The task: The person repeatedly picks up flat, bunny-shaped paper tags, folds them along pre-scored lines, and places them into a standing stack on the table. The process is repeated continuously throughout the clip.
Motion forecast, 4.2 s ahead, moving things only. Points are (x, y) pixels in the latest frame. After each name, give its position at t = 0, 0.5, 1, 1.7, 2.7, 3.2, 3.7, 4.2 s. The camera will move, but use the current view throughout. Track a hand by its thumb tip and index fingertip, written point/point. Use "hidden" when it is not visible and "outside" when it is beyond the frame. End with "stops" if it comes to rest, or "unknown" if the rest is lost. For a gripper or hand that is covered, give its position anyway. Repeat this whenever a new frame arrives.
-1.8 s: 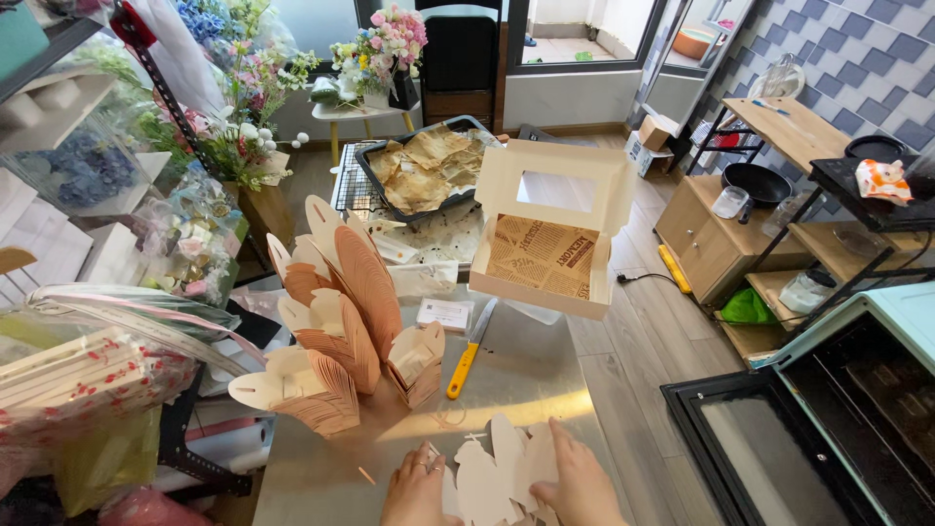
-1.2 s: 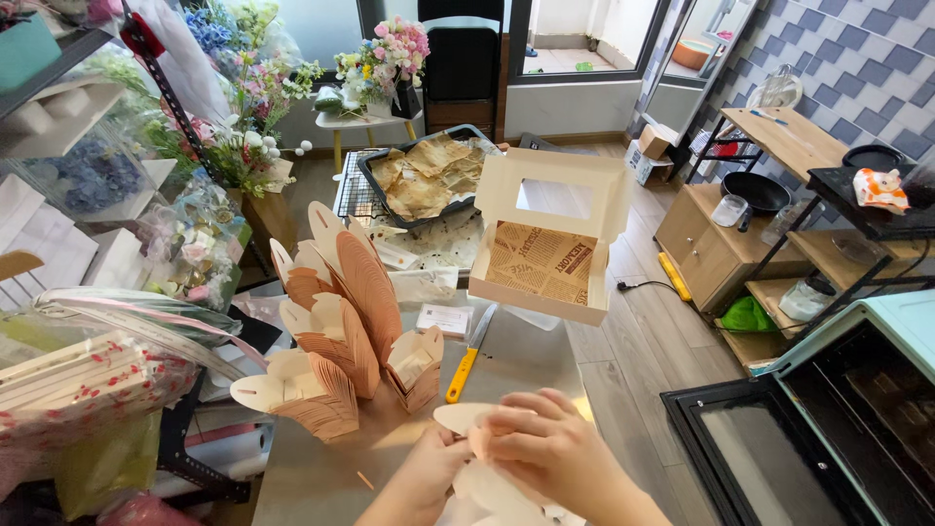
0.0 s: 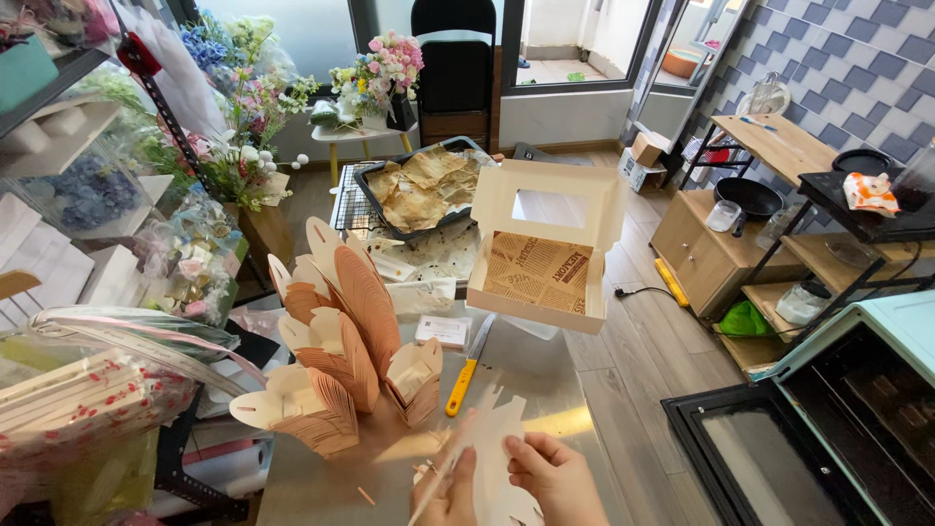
peach bunny-shaped paper tag: (489, 465) (482, 444) (485, 435) (467, 428) (486, 464) (498, 482) (485, 457) (509, 469)
left hand: (473, 454)/(463, 418) (499, 468)/(491, 438) (480, 457)/(495, 442) (484, 466)/(494, 458) (469, 444)/(477, 437) (493, 464)/(498, 456) (440, 433)/(447, 425) (475, 490)/(489, 430)
right hand: (514, 440)/(509, 438) (531, 431)/(536, 432) (531, 442)/(538, 432) (499, 453)/(505, 433) (504, 423)/(517, 397) (507, 427)/(505, 393) (537, 443)/(558, 391) (538, 445)/(529, 440)

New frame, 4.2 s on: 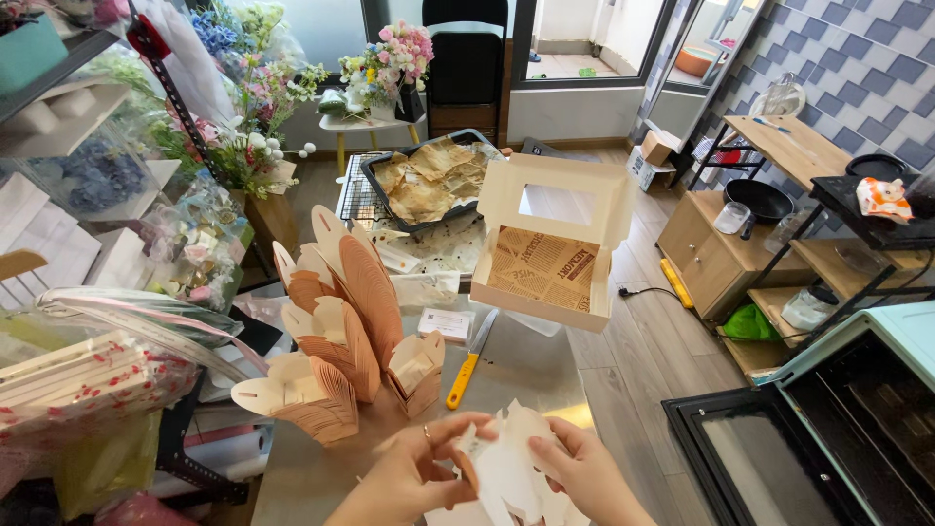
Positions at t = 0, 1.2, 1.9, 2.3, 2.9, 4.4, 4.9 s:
peach bunny-shaped paper tag: (504, 465) (477, 449) (487, 458) (481, 450) (481, 490) (489, 487) (487, 477)
left hand: (470, 486)/(485, 426) (447, 411)/(448, 422) (472, 422)/(481, 417) (471, 429)/(466, 403) (491, 492)/(469, 470) (480, 463)/(475, 455) (505, 498)/(501, 440)
right hand: (534, 442)/(524, 436) (532, 438)/(521, 420) (515, 447)/(514, 420) (532, 452)/(519, 419) (497, 491)/(514, 476) (505, 456)/(496, 442) (510, 451)/(499, 444)

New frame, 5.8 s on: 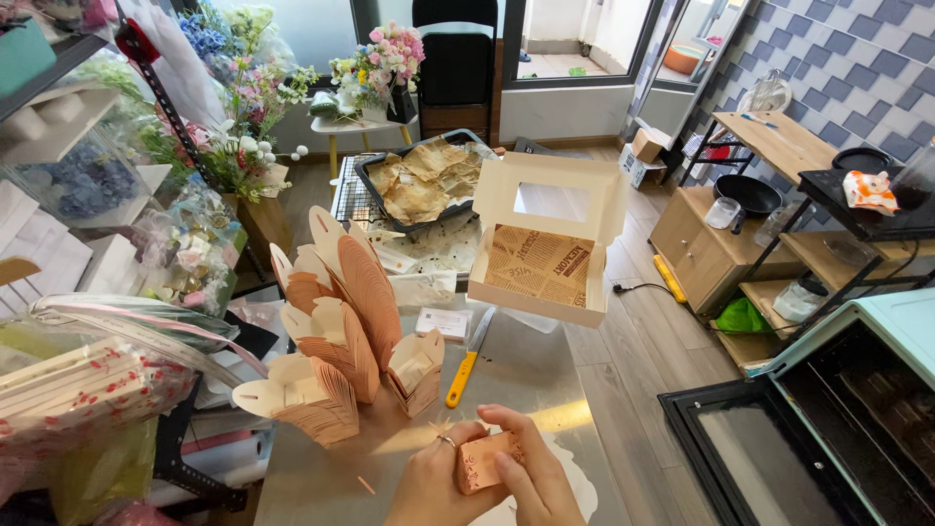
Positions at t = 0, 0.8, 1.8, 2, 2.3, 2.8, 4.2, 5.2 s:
peach bunny-shaped paper tag: (486, 463) (471, 458) (409, 370) (414, 360) (414, 360) (422, 352) (415, 360) (415, 360)
peach bunny-shaped paper tag: (555, 494) (555, 494) (555, 494) (555, 494) (555, 494) (555, 494) (516, 454) (508, 449)
left hand: (509, 484)/(485, 426) (495, 476)/(481, 440) (407, 429)/(419, 427) (400, 434)/(406, 434) (421, 429)/(408, 409) (421, 384)/(422, 367) (496, 442)/(468, 391) (475, 448)/(460, 422)
right hand: (503, 458)/(489, 420) (508, 456)/(496, 430) (406, 377)/(377, 369) (426, 360)/(391, 328) (528, 404)/(536, 367) (538, 486)/(561, 442) (534, 431)/(528, 412) (542, 426)/(535, 409)

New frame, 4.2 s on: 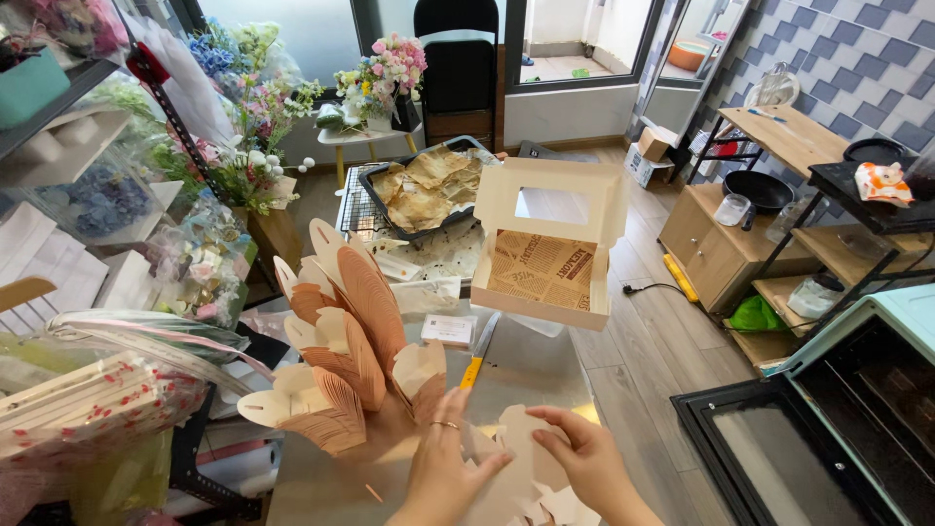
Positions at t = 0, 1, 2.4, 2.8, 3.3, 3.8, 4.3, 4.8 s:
peach bunny-shaped paper tag: (519, 460) (511, 454) (548, 454) (471, 423) (465, 433) (457, 421) (473, 429) (506, 452)
left hand: (500, 448)/(470, 398) (481, 455)/(465, 429) (501, 467)/(496, 425) (478, 435)/(493, 453) (481, 453)/(496, 458) (466, 448)/(487, 449) (501, 465)/(506, 451) (451, 450)/(479, 433)
right hand: (538, 436)/(532, 417) (546, 431)/(539, 414) (517, 453)/(517, 448) (522, 437)/(515, 442) (504, 443)/(516, 449) (506, 464)/(506, 444) (512, 458)/(507, 436) (528, 432)/(532, 421)

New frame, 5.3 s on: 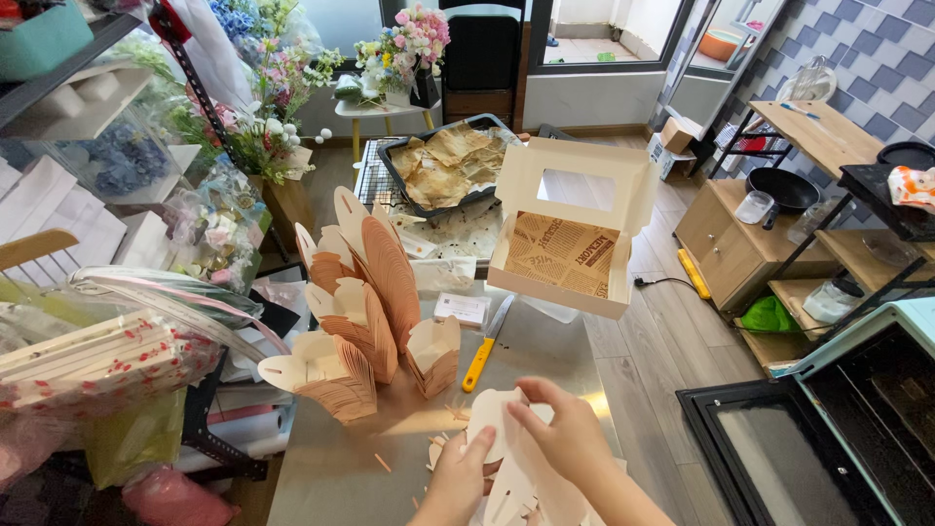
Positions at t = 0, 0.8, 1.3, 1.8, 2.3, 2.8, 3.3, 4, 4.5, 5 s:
peach bunny-shaped paper tag: (511, 460) (497, 444) (534, 459) (557, 462) (544, 444) (567, 460) (608, 479) outside outside outside
left hand: (486, 428)/(499, 426) (455, 413)/(468, 410) (497, 478)/(513, 415) (543, 445)/(543, 448) (525, 405)/(532, 393) (561, 433)/(562, 439) (616, 435)/(611, 442) (830, 486)/(823, 494) (840, 474)/(835, 476) (789, 487)/(789, 494)
right hand: (517, 406)/(529, 383) (543, 421)/(554, 374) (571, 437)/(559, 420) (595, 450)/(581, 426) (604, 452)/(595, 431) (612, 466)/(603, 431) (676, 499)/(672, 438) outside outside (837, 524)/(820, 516)

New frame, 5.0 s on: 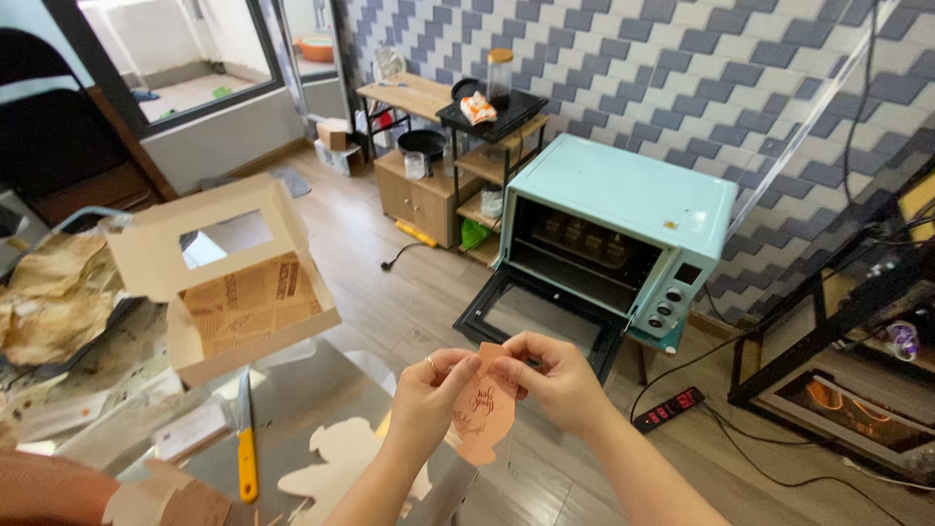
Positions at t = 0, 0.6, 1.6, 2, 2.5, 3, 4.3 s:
peach bunny-shaped paper tag: (482, 402) (378, 461) (325, 458) (312, 425) (101, 492) (115, 505) (115, 505)
peach bunny-shaped paper tag: (348, 468) (348, 468) (348, 468) (348, 468) (348, 468) (348, 468) (278, 507)
left hand: (472, 357)/(480, 360) (358, 424)/(371, 426) (285, 444)/(277, 448) (283, 468)/(286, 440) outside outside (240, 496)/(250, 472)
right hand: (501, 359)/(496, 360) (392, 406)/(377, 414) (324, 450)/(315, 404) (323, 433)/(330, 376) (152, 480)/(61, 493) (161, 461)/(110, 442) (302, 470)/(290, 462)

